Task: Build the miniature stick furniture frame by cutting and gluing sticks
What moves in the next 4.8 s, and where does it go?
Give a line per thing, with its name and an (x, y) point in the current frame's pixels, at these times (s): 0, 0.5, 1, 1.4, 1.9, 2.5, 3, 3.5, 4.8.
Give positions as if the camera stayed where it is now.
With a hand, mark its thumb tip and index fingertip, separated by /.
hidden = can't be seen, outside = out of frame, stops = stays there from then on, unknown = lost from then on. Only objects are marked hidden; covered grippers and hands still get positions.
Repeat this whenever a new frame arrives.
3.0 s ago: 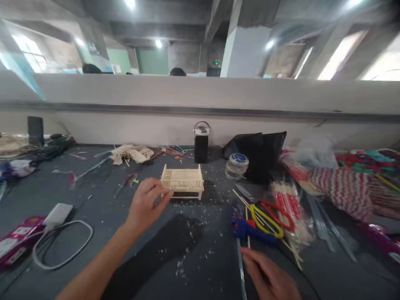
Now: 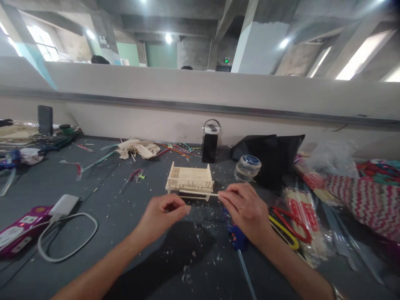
thin wooden stick: (199, 193) (194, 183) (192, 183) (191, 182) (191, 182) (193, 183) (193, 183) (182, 180) hidden
left hand: (189, 206)/(185, 212) (175, 184)/(179, 170) (179, 186)/(181, 180) (179, 184)/(181, 180) (184, 186)/(184, 182) (187, 184)/(187, 184) (188, 184)/(187, 184) (188, 185)/(187, 185) (210, 248)/(214, 251)
right hand: (224, 196)/(218, 195) (218, 190)/(214, 189) (217, 190)/(213, 189) (218, 190)/(212, 189) (218, 190)/(211, 189) (217, 190)/(211, 188) (216, 190)/(212, 189) (192, 188)/(190, 185) (217, 243)/(214, 244)

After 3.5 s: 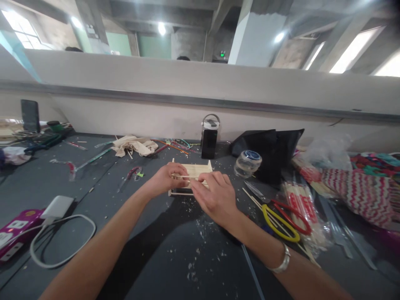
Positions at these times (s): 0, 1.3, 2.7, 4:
scissors with yellow and red handles: (277, 216) (277, 216) (274, 215) (269, 279)
thin wooden stick: (188, 178) hidden (239, 191) (257, 221)
left hand: (189, 182)/(188, 183) (216, 246)/(220, 249) (227, 204)/(229, 212) (244, 233)/(239, 254)
right hand: (194, 185)/(192, 182) (223, 242)/(220, 242) (281, 219)/(276, 205) (256, 277)/(243, 247)

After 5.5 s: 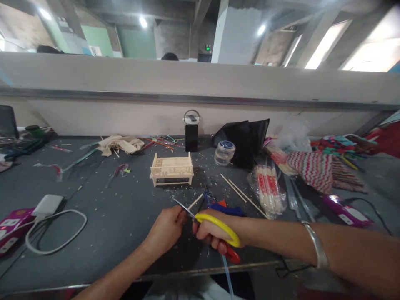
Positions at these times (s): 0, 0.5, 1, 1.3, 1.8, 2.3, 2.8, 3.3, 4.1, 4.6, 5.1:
scissors with yellow and red handles: (211, 225) (211, 227) (214, 227) (222, 219) (205, 229) (204, 232) (226, 207) (233, 195) stops
thin wooden stick: (191, 205) (192, 204) (174, 197) (162, 193) (166, 201) (168, 210) (168, 204) (171, 191) (165, 179) (162, 173) (161, 170)
left hand: (184, 213)/(184, 225) (186, 210)/(187, 226) (182, 208)/(181, 215) (165, 194)/(168, 194) (166, 201)/(165, 199) (173, 209)/(171, 208) (167, 203)/(166, 204) (170, 191)/(169, 193) (156, 175)/(156, 158) (162, 175)/(165, 163) (163, 173)/(162, 171)
right hand: (202, 241)/(196, 233) (203, 234)/(196, 234) (204, 238)/(197, 235) (208, 221)/(202, 215) (206, 227)/(195, 211) (207, 232)/(193, 214) (221, 206)/(220, 193) (200, 189)/(193, 182) (171, 173)/(173, 176) (167, 171)/(170, 174) (167, 171)/(169, 175)

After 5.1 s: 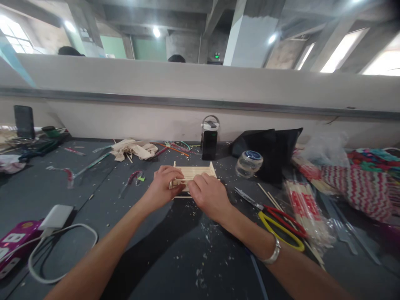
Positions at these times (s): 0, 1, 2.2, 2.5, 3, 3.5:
thin wooden stick: (182, 182) (183, 180) (190, 214) (208, 264) (146, 173) (145, 180)
left hand: (185, 185)/(184, 183) (184, 183)/(185, 183) (186, 212)/(189, 202) (200, 260)/(205, 271) (150, 173)/(149, 177) (154, 181)/(152, 182)
right hand: (192, 184)/(193, 189) (214, 182)/(212, 184) (197, 215)/(196, 221) (218, 257)/(215, 257) (276, 220)/(272, 202) (270, 245)/(249, 218)

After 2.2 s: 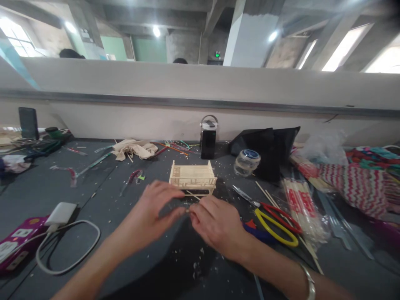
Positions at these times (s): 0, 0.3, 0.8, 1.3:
thin wooden stick: (188, 210) (203, 256) (146, 172) (145, 179)
left hand: (183, 208)/(186, 199) (196, 253)/(201, 263) (150, 172)/(148, 176) (154, 179)/(152, 181)
right hand: (193, 211)/(193, 217) (213, 250)/(211, 250) (271, 217)/(268, 200) (265, 240)/(245, 215)

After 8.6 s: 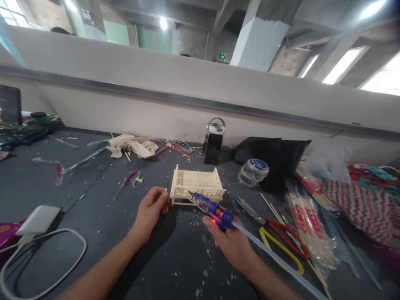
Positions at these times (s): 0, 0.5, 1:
blue hot glue gun: (216, 214) (222, 216) (228, 218)

